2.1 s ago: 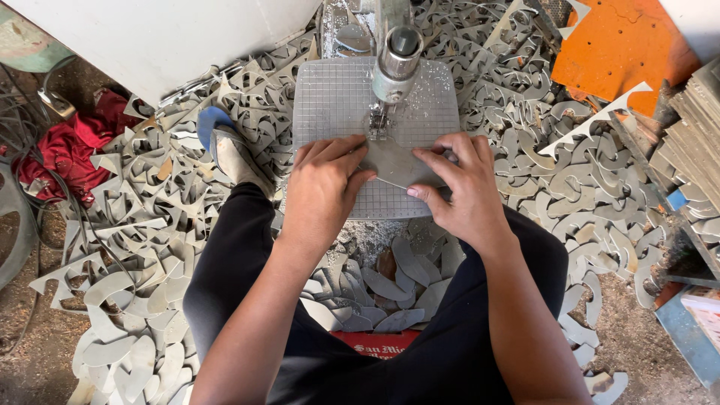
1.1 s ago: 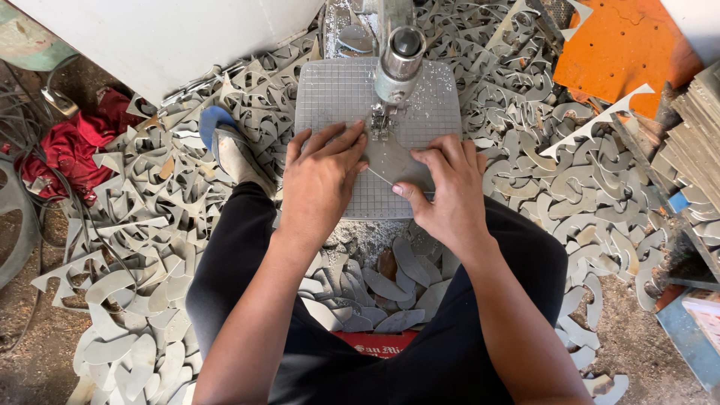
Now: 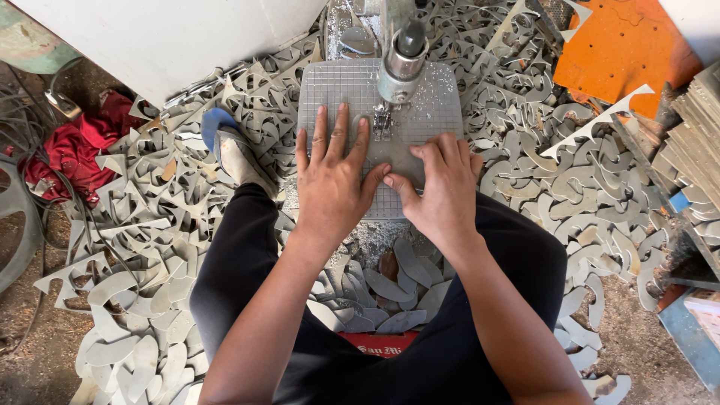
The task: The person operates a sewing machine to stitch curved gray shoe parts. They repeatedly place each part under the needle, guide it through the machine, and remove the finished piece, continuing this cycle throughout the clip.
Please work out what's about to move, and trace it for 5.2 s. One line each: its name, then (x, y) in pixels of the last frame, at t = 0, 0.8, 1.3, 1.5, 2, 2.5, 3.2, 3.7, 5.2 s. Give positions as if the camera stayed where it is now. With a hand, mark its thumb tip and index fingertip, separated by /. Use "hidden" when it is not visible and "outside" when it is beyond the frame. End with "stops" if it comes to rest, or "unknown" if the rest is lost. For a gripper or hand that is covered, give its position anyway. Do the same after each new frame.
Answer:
curved gray shoe part: (393, 155) (392, 152) (391, 151) (392, 151) (393, 155) (387, 149) (387, 149) (387, 145) (380, 142)
left hand: (391, 163)/(365, 115) (384, 151)/(369, 101) (382, 148)/(370, 97) (382, 146)/(372, 95) (384, 142)/(376, 91) (381, 164)/(358, 119) (376, 159)/(360, 112) (379, 155)/(365, 103) (385, 175)/(358, 122)
right hand: (387, 181)/(414, 156) (377, 174)/(408, 151) (373, 171)/(404, 149) (374, 171)/(405, 149) (399, 189)/(426, 174) (390, 181)/(416, 177) (378, 177)/(403, 177) (385, 200)/(406, 160) (405, 171)/(408, 131)

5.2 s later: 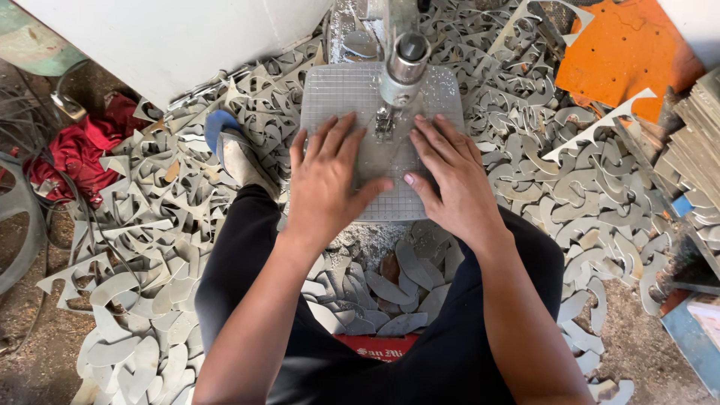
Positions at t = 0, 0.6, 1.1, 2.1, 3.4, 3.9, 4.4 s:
curved gray shoe part: (384, 146) (378, 143) (379, 136) (383, 130) (393, 125) (400, 126) (417, 109)
left hand: (389, 179)/(362, 126) (382, 182)/(362, 125) (368, 171)/(342, 110) (368, 150)/(330, 95) (369, 126)/(333, 71) (370, 114)/(380, 71) (377, 86)/(372, 67)
right hand: (409, 175)/(413, 135) (412, 170)/(416, 134) (411, 175)/(413, 144) (410, 182)/(409, 153) (408, 186)/(405, 159) (404, 190)/(401, 163) (409, 181)/(423, 143)

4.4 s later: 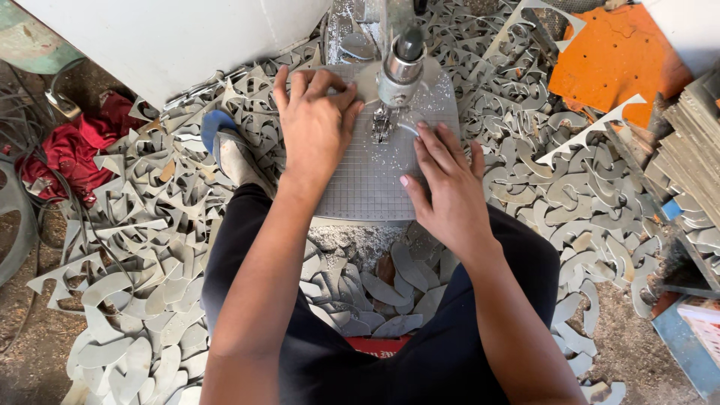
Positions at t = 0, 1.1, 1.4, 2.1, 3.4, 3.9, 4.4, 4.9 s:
curved gray shoe part: (412, 110) (550, 195) hidden hidden hidden hidden hidden hidden
curved gray shoe part: (382, 291) (382, 291) hidden hidden (388, 172) (393, 159) (394, 155) (394, 153)
left hand: (373, 88)/(368, 69) (360, 218)/(365, 196) (397, 323)/(401, 311) (387, 278)/(387, 279) (360, 184)/(344, 161) (372, 185)/(356, 154) (374, 180)/(357, 149) (374, 179)/(357, 147)
right hand: (404, 180)/(417, 144) (558, 228)/(562, 199) (459, 267)/(462, 258) (406, 274)/(424, 266) (424, 188)/(435, 154) (424, 170)/(432, 138) (423, 164)/(431, 131) (423, 163)/(431, 130)

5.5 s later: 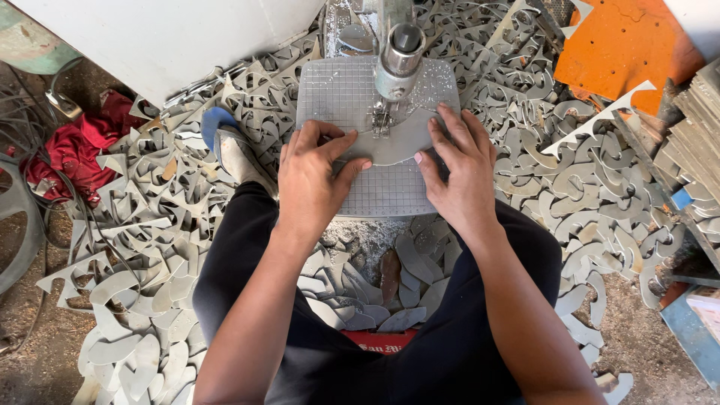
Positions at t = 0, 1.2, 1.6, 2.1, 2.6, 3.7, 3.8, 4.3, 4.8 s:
left hand: (371, 166)/(357, 131) (368, 140)/(365, 94) (374, 128)/(373, 76) (392, 161)/(353, 95) (397, 168)/(353, 104) (399, 182)/(369, 86) (400, 179)/(373, 86) (392, 158)/(375, 91) (383, 161)/(368, 105)
right hand: (418, 153)/(429, 121) (420, 179)/(423, 152) (413, 190)/(414, 163) (411, 185)/(408, 164) (414, 182)/(429, 152) (390, 188)/(418, 169) (389, 188)/(417, 171) (375, 186)/(406, 170) (371, 184)/(407, 166)

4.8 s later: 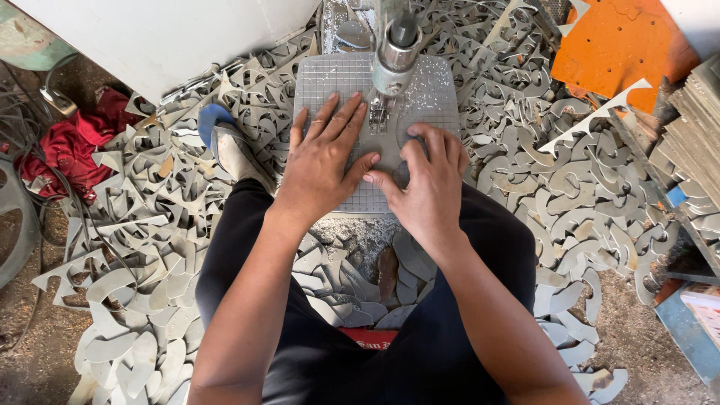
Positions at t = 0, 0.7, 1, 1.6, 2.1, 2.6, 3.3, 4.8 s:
curved gray shoe part: (380, 139) (379, 140) (380, 132) (378, 132) (377, 127) (378, 122) (379, 112) (387, 95)
left hand: (380, 155)/(364, 99) (391, 178)/(364, 112) (394, 182)/(364, 113) (391, 179)/(364, 108) (385, 174)/(363, 108) (378, 164)/(362, 108) (378, 154)/(362, 106) (378, 138)/(369, 95)
right hand: (368, 178)/(403, 161) (389, 187)/(405, 155) (403, 180)/(402, 127) (406, 170)/(397, 133) (403, 169)/(397, 134) (401, 166)/(395, 131) (399, 163)/(394, 127) (396, 155)/(395, 119)

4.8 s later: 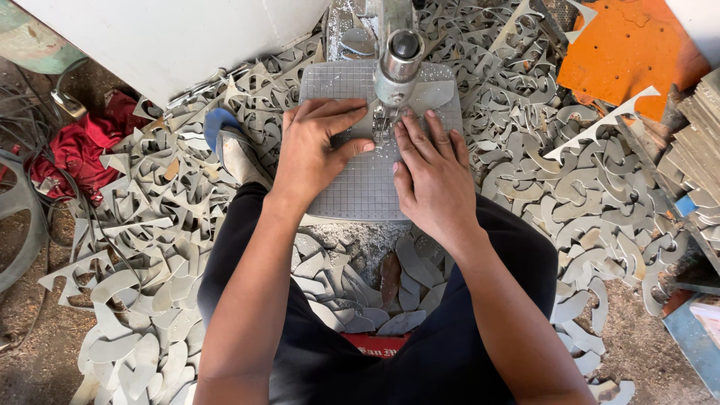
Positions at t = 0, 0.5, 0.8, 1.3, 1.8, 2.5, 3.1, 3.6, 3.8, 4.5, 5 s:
curved gray shoe part: (391, 102) (395, 101) (395, 99) (397, 94) (370, 66) (349, 168) (386, 193) hidden hidden hidden hidden
left hand: (382, 146)/(373, 102) (387, 139)/(380, 94) (389, 134)/(389, 97) (394, 126)/(394, 92) (375, 104)/(360, 78) (390, 232)/(367, 217) (374, 195)/(380, 181) (408, 313)/(409, 303) (346, 261)/(344, 247) (386, 254)/(383, 234) (388, 241)/(392, 192)
right hand: (400, 162)/(400, 126) (399, 158)/(400, 121) (398, 155)/(399, 117) (398, 150)/(400, 104) (414, 156)/(416, 125) (467, 182)/(464, 174) (413, 242)/(416, 221) (493, 265)/(524, 262) (390, 292)/(411, 287) (392, 277)/(397, 263) (439, 224)/(437, 188)

